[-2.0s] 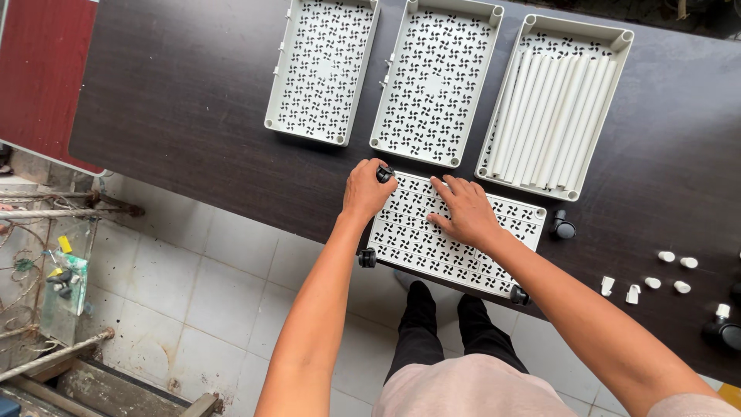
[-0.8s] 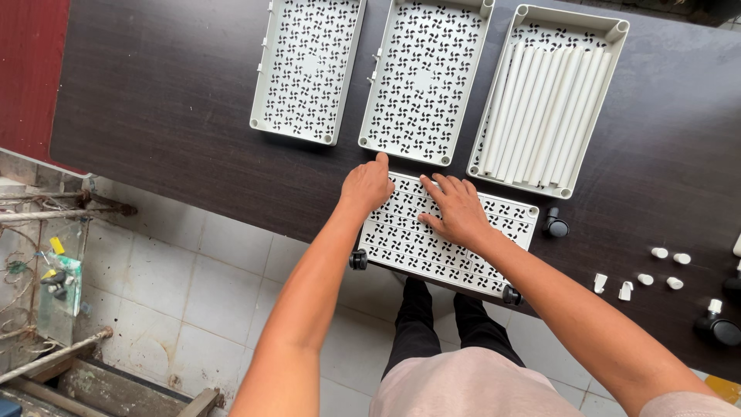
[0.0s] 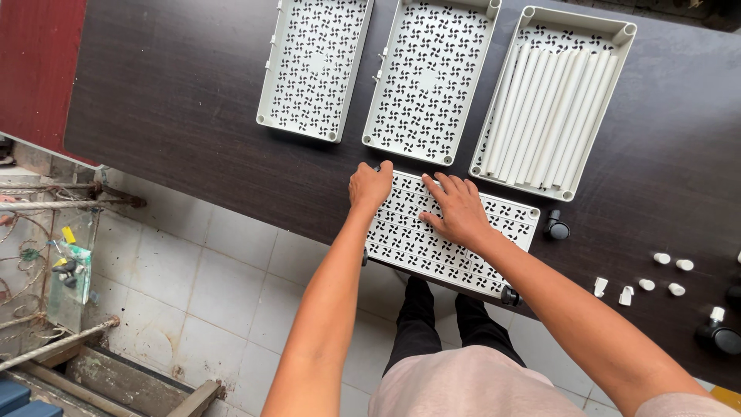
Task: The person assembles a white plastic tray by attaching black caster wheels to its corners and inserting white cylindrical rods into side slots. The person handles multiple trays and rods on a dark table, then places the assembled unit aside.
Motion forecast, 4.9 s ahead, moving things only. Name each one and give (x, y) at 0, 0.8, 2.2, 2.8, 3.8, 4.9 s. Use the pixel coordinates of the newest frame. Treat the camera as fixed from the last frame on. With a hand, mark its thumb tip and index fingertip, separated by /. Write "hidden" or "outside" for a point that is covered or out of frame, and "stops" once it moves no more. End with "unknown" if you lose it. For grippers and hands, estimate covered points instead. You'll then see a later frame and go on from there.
left hand: (386, 162)/(371, 175) (391, 171)/(376, 165) (393, 172)/(384, 172) (393, 158)/(374, 177) (384, 172)/(372, 169) (392, 173)/(365, 157)
right hand: (421, 216)/(425, 175) (422, 215)/(425, 175) (420, 216)/(425, 174) (420, 216)/(428, 175) (419, 222)/(435, 177) (563, 213)/(591, 188)

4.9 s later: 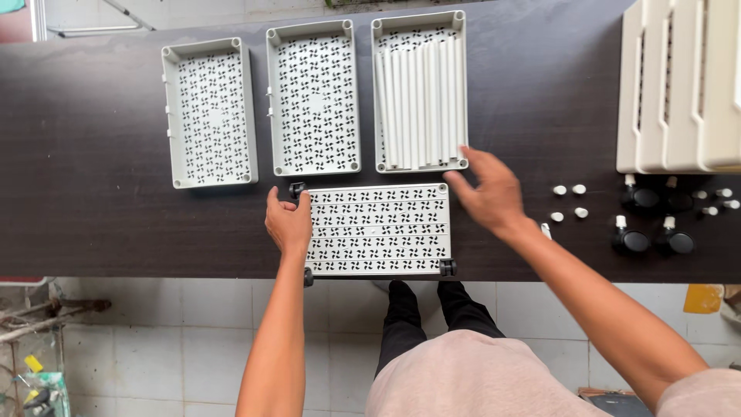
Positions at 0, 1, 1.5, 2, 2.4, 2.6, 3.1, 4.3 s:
black caster wheel: hidden (460, 188) (431, 190) (371, 207) (387, 190) (399, 186) (412, 180) hidden
left hand: (308, 193)/(280, 188) (416, 198)/(412, 191) (400, 195)/(395, 186) (371, 207)/(369, 194) (397, 192)/(388, 182) (410, 189)/(400, 178) (423, 185)/(413, 174) (424, 184)/(419, 174)
right hand: (450, 176)/(462, 148) (459, 200)/(463, 182) (431, 201)/(437, 181) (395, 214)/(394, 187) (439, 190)/(444, 163) (435, 203)/(437, 173) (432, 199)/(440, 179) (430, 200)/(432, 194)

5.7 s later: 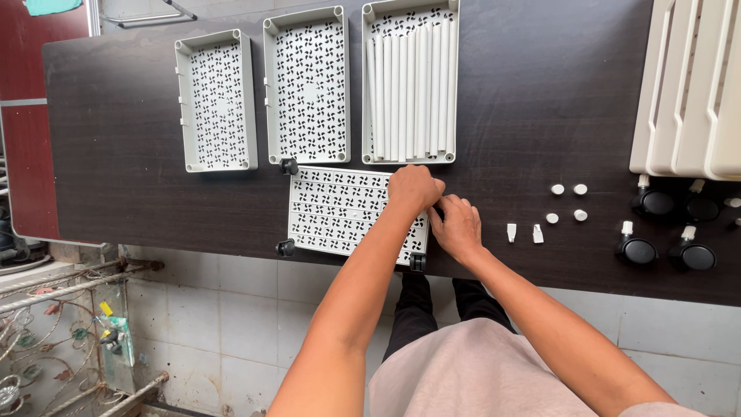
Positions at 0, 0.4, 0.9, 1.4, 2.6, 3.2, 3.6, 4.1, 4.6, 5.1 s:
white perforated base tray with wheels: (359, 214) (360, 217) (361, 218) (362, 221) (360, 222) (360, 223) (362, 225) (340, 229) (350, 265) (351, 282)
black caster wheel: (288, 167) (288, 167) (288, 167) (288, 167) (288, 167) (288, 167) (289, 178) (248, 211) (259, 258) (266, 285)
black caster wheel: hidden (429, 184) (432, 185) (435, 186) (430, 182) (429, 186) (425, 186) (408, 214) (430, 292) (426, 311)
left hand: (432, 184)/(422, 193) (436, 187)/(422, 193) (439, 190)/(431, 201) (440, 184)/(419, 184) (440, 193)/(430, 200) (439, 192)/(424, 194) (438, 191)/(419, 201) (423, 214)/(408, 208) (450, 292)/(433, 280) (440, 304)/(439, 292)
right hand: (429, 210)/(434, 205) (429, 208)/(438, 204) (428, 207)/(436, 199) (430, 206)/(436, 183) (426, 207)/(436, 202) (429, 210)/(434, 199) (430, 208)/(436, 179) (423, 214)/(420, 179) (449, 270)/(445, 241) (448, 295)/(444, 271)

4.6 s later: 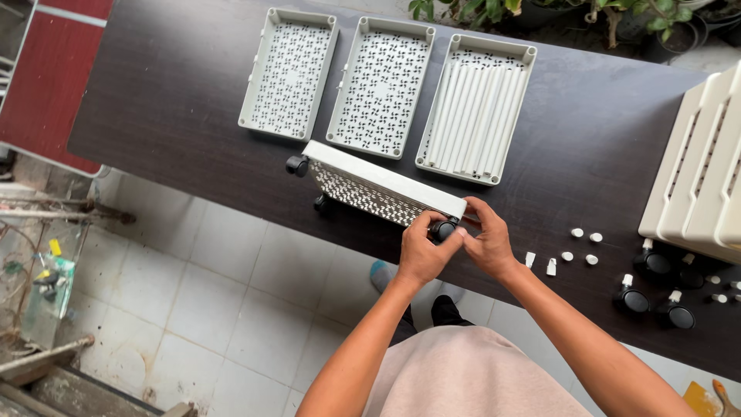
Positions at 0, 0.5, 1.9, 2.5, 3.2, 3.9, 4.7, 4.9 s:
white perforated base tray with wheels: (380, 190) (371, 209) (349, 205) (341, 205) (340, 211) (345, 211) (338, 211) (336, 207)
black caster wheel: (296, 166) (289, 196) (277, 170) (271, 174) (271, 184) (272, 179) (267, 185) (264, 180)
black caster wheel: (441, 231) (427, 254) (403, 274) (404, 268) (393, 274) (401, 272) stops
left hand: (460, 232)/(446, 223) (444, 248)/(442, 244) (400, 260)/(409, 272) (392, 256)/(402, 267) (395, 261)/(405, 263) (385, 259)/(407, 267) (390, 252)/(407, 262) (385, 254)/(400, 258)
right hand: (456, 227)/(463, 200) (447, 251)/(452, 227) (397, 243)/(414, 252) (392, 246)/(408, 252) (395, 247)/(413, 254) (396, 243)/(403, 254) (392, 239)/(406, 250) (391, 238)/(404, 251)

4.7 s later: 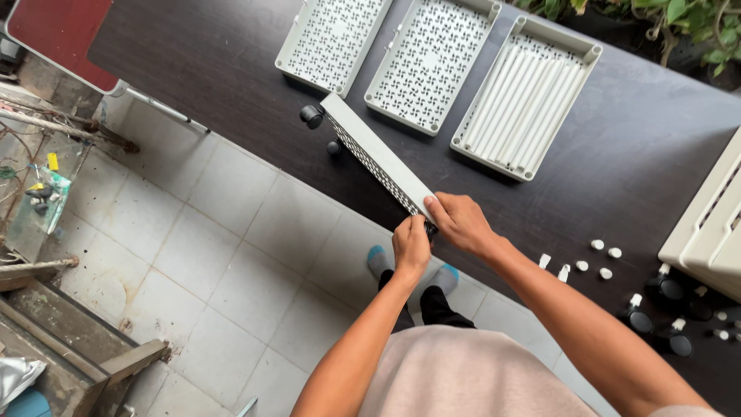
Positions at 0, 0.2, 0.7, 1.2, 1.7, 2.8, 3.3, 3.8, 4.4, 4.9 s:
white perforated base tray with wheels: (379, 159) (378, 154) (385, 163) (402, 170) (411, 165) (413, 169) (414, 170) (411, 162) (403, 154) (397, 140)
black caster wheel: (311, 116) (310, 110) (313, 116) (327, 122) (345, 115) hidden hidden hidden (352, 117) (332, 94)
black caster wheel: (430, 229) (427, 230) (425, 234) (441, 239) (454, 226) (445, 233) (440, 234) (442, 226) (443, 221) (427, 204)
left hand: (419, 213)/(432, 227) (415, 211)/(428, 221) (399, 208)/(413, 218) (317, 137)/(334, 146) (320, 118)/(340, 128) (336, 105)/(349, 125) (340, 104)/(346, 118) (339, 104)/(347, 113) (342, 98)/(352, 110) (394, 119)/(368, 108)
right hand: (428, 197)/(437, 213) (428, 195)/(435, 213) (434, 187)/(441, 207) (398, 131)/(403, 139) (362, 98)/(377, 118) (355, 109)/(374, 122) (356, 107)/(377, 120) (357, 102)/(378, 117) (417, 170)/(433, 182) (404, 150)/(422, 166)

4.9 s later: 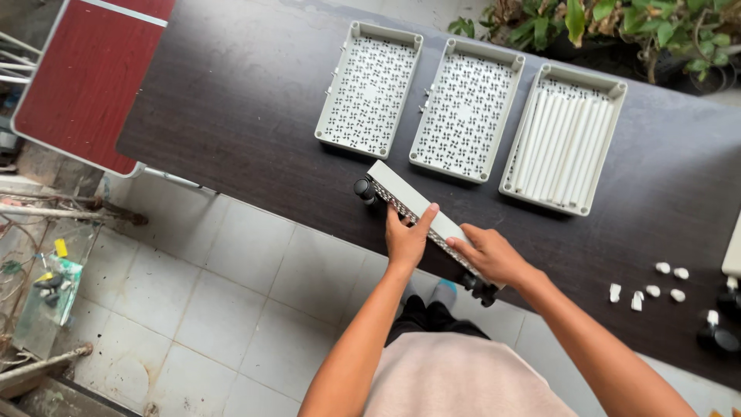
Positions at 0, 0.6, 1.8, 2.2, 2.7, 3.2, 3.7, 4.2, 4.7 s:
white perforated base tray with wheels: (438, 227) (403, 223) (345, 206) (343, 198) (339, 192) (333, 188) (337, 192) (331, 196) (340, 205)
black caster wheel: (365, 190) (347, 171) (294, 146) (297, 136) (295, 129) (291, 125) (291, 131) (259, 157) hidden
black caster wheel: (483, 292) (431, 298) (351, 279) (345, 271) (332, 257) (325, 249) (330, 256) hidden hidden
left hand: (434, 209)/(399, 194) (414, 206)/(371, 186) (348, 191)/(324, 170) (346, 182)/(323, 162) (340, 176)/(320, 157) (344, 171)/(327, 156) (337, 182)/(325, 161) (309, 190)/(306, 178) (326, 235)/(330, 233)
right hand: (449, 239)/(467, 250) (417, 237)/(426, 249) (384, 203)/(387, 201) (393, 158)/(409, 158) (396, 142)/(408, 149) (397, 136)/(410, 145) (401, 164)/(413, 170) (374, 204)/(381, 209) (385, 177)/(382, 172)

